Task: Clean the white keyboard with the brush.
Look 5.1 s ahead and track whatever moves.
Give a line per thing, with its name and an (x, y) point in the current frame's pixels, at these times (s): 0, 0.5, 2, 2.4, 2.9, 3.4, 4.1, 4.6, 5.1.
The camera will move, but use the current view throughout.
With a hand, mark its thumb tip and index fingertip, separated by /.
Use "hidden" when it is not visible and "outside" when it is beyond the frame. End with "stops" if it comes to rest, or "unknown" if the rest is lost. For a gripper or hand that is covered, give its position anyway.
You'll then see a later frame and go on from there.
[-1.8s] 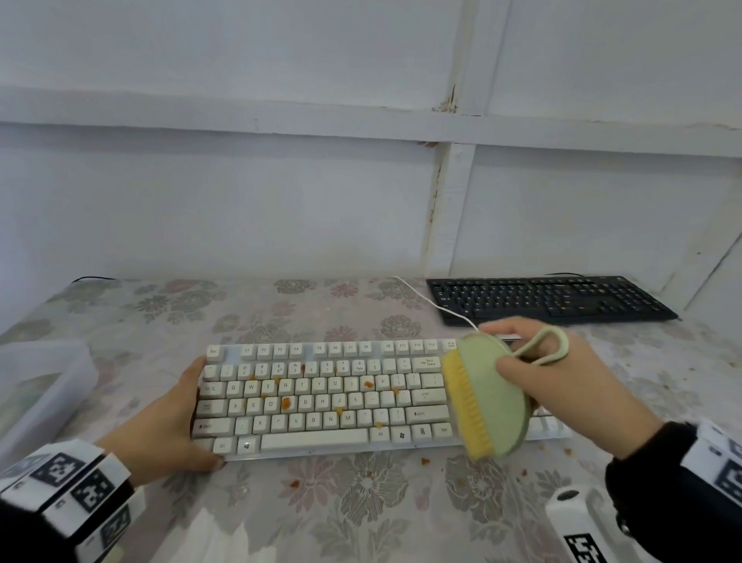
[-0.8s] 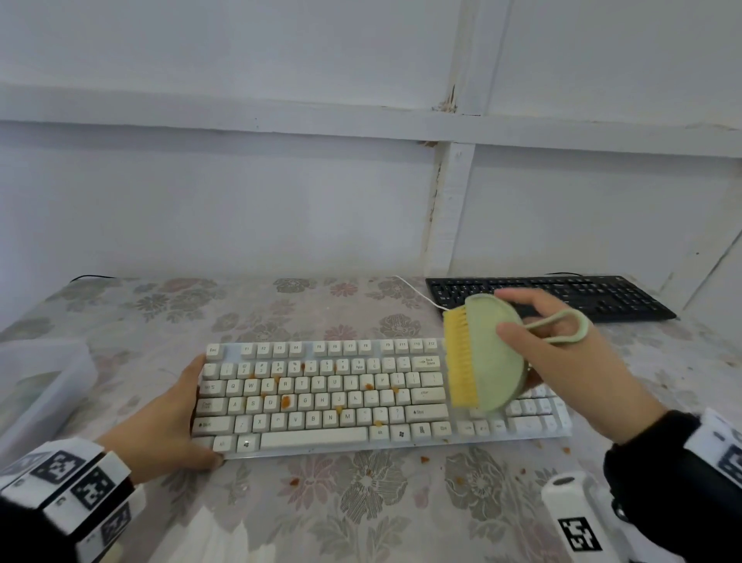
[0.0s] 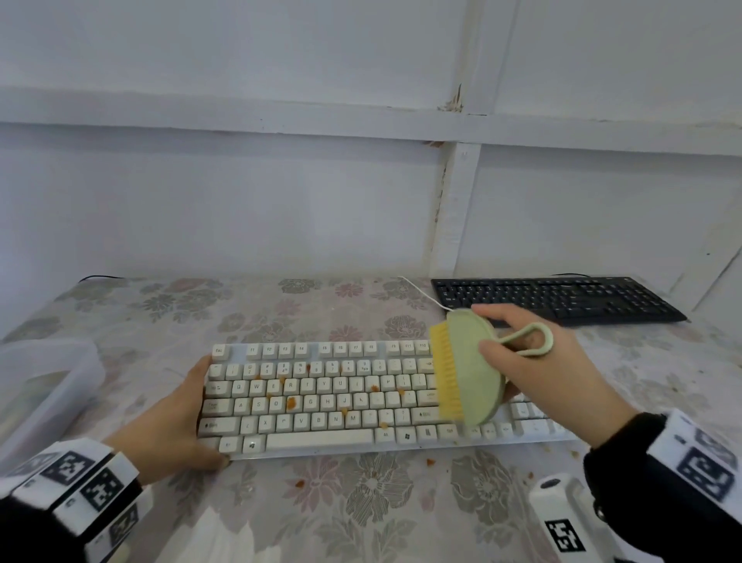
pale green hand brush with yellow bristles: (471, 367) (466, 391) (452, 372) (450, 359) (441, 376) (441, 372) (439, 344) (423, 400) (417, 396)
right hand: (484, 343)/(465, 312) (473, 372)/(451, 346) (470, 358)/(449, 319) (470, 338)/(447, 299) (462, 352)/(436, 315) (463, 347)/(439, 308) (462, 323)/(443, 285) (436, 370)/(409, 337) (432, 365)/(406, 330)

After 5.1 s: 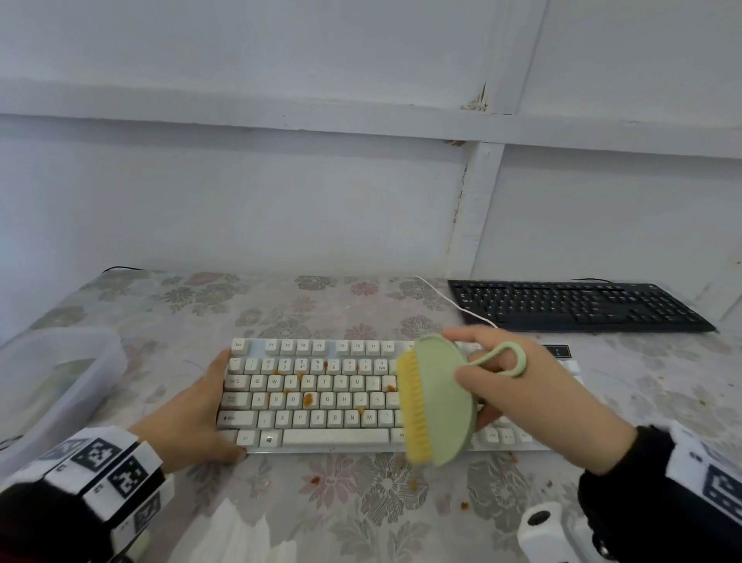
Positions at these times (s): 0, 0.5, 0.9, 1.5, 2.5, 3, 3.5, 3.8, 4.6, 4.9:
pale green hand brush with yellow bristles: (438, 398) (440, 366) (421, 413) (421, 427) (411, 402) (406, 392) (407, 385) (385, 381) (388, 371) (374, 435)
right hand: (454, 367)/(428, 331) (457, 345)/(435, 304) (435, 380)/(407, 340) (433, 391)/(402, 351) (423, 367)/(399, 330) (422, 361)/(398, 324) (418, 357)/(397, 320) (396, 360)/(375, 323) (401, 353)/(380, 317) (382, 399)/(352, 361)

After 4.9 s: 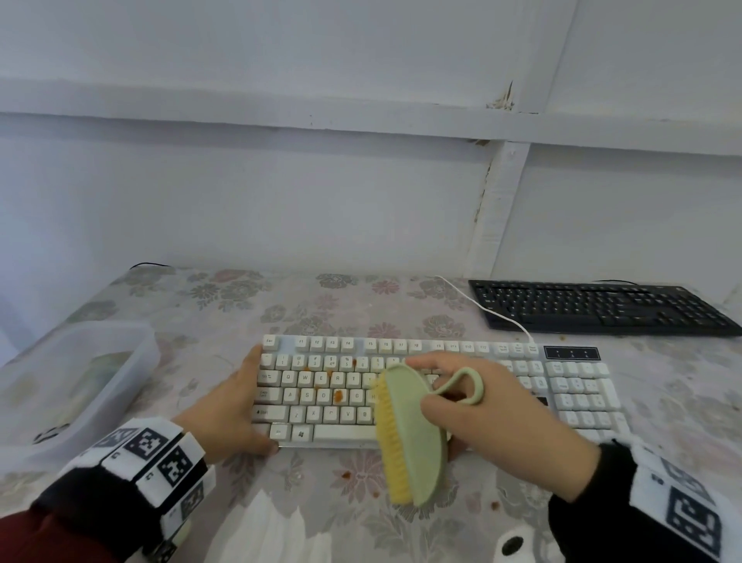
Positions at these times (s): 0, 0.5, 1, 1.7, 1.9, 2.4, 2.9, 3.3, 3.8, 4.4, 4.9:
pale green hand brush with yellow bristles: (412, 432) (389, 399) (382, 396) (387, 425) (386, 346) (360, 399) (363, 393) (354, 422) (337, 371) (326, 406) (325, 422)
right hand: (418, 397)/(389, 359) (400, 380)/(379, 343) (392, 370)/(369, 336) (397, 386)/(370, 352) (402, 329)/(383, 291) (373, 367)/(349, 332) (378, 360)/(353, 330) (366, 390)/(338, 352) (344, 352)/(327, 321) (335, 380)/(315, 348) (335, 391)/(312, 360)

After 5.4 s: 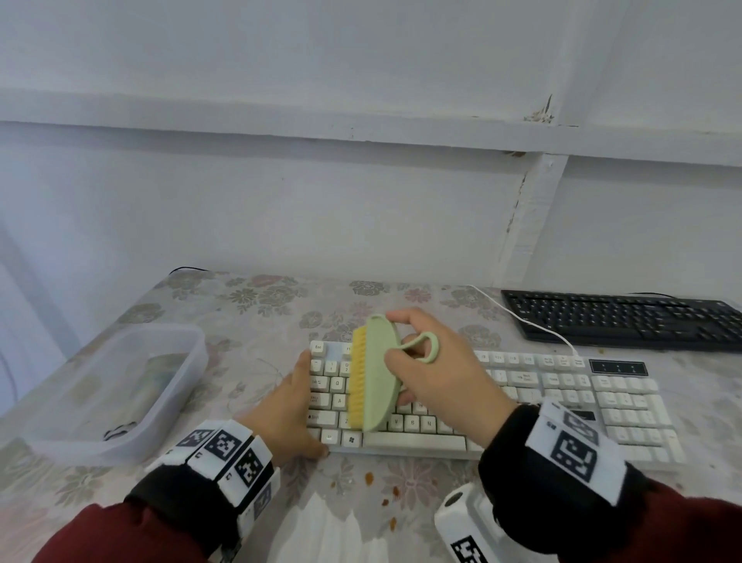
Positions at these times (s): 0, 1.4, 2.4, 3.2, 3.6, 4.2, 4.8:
pale green hand brush with yellow bristles: (377, 373) (365, 349) (341, 401) (391, 364) (333, 355) (374, 347) (446, 338)
left hand: (332, 445)/(315, 339) (333, 443)/(321, 344) (338, 444)/(327, 348) (332, 446)/(311, 339) (330, 446)/(323, 357) (332, 444)/(311, 339) (336, 441)/(311, 336)
right hand: (386, 353)/(372, 320) (374, 334)/(361, 296) (346, 382)/(328, 345) (390, 370)/(386, 354) (332, 346)/(336, 357) (380, 330)/(386, 349) (454, 323)/(463, 330)

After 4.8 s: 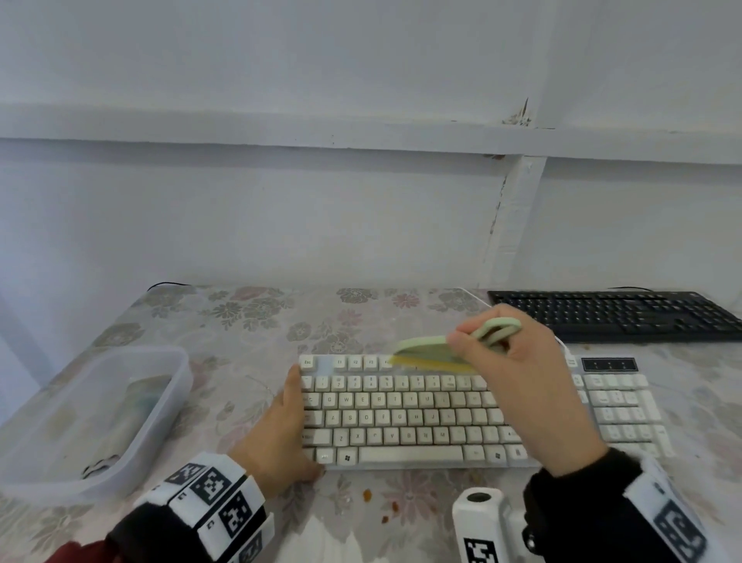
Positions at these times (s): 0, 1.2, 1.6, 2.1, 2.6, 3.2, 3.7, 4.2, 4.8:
pale green hand brush with yellow bristles: (441, 351) (526, 356) (554, 356) (604, 359) (653, 355) (342, 376) (335, 381) (389, 382) (428, 389)
left hand: (332, 459)/(301, 352) (335, 459)/(305, 351) (333, 465)/(307, 355) (333, 465)/(302, 353) (328, 464)/(303, 354) (330, 464)/(314, 367) (326, 461)/(313, 364) (330, 460)/(307, 355) (330, 462)/(306, 355)
right hand: (447, 334)/(457, 341) (534, 341)/(540, 349) (575, 342)/(581, 346) (619, 342)/(628, 347) (674, 336)/(684, 338) (340, 365)/(346, 369) (337, 363)/(342, 371) (392, 369)/(391, 382) (436, 384)/(443, 393)

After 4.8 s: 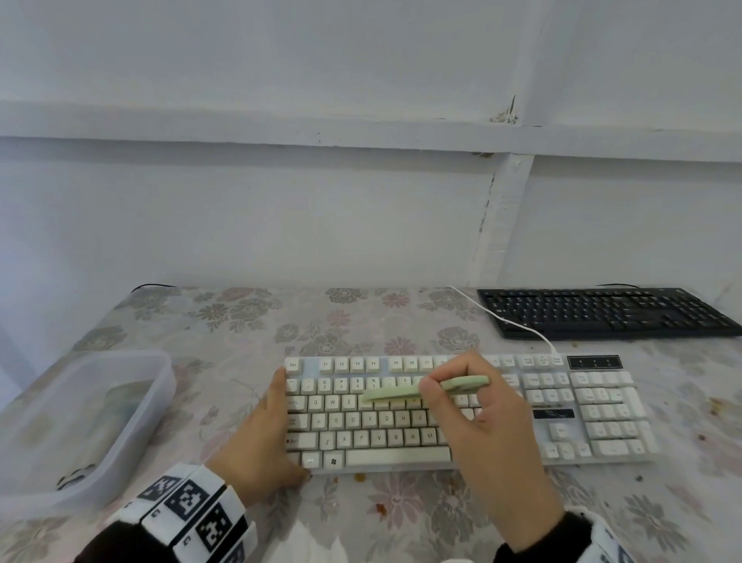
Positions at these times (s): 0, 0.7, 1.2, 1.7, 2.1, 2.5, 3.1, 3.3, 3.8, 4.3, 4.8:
pale green hand brush with yellow bristles: (412, 391) (474, 382) (519, 383) (578, 366) (598, 376) (625, 380) (376, 387) (303, 410) (320, 411) (404, 401) (430, 409)
left hand: (316, 465)/(292, 357) (317, 466)/(285, 356) (318, 467)/(288, 356) (314, 471)/(291, 358) (319, 472)/(298, 360) (316, 470)/(303, 361) (314, 468)/(304, 364) (321, 467)/(303, 370) (315, 473)/(299, 364) (314, 464)/(292, 357) (316, 469)/(291, 357)
right hand: (420, 386)/(426, 395) (491, 379)/(501, 391) (534, 372)/(542, 386) (610, 353)/(617, 358) (623, 362)/(640, 367) (661, 360)/(673, 365) (376, 381)/(383, 393) (309, 415)/(308, 406) (330, 411)/(336, 407) (407, 395)/(416, 406) (441, 404)/(449, 420)

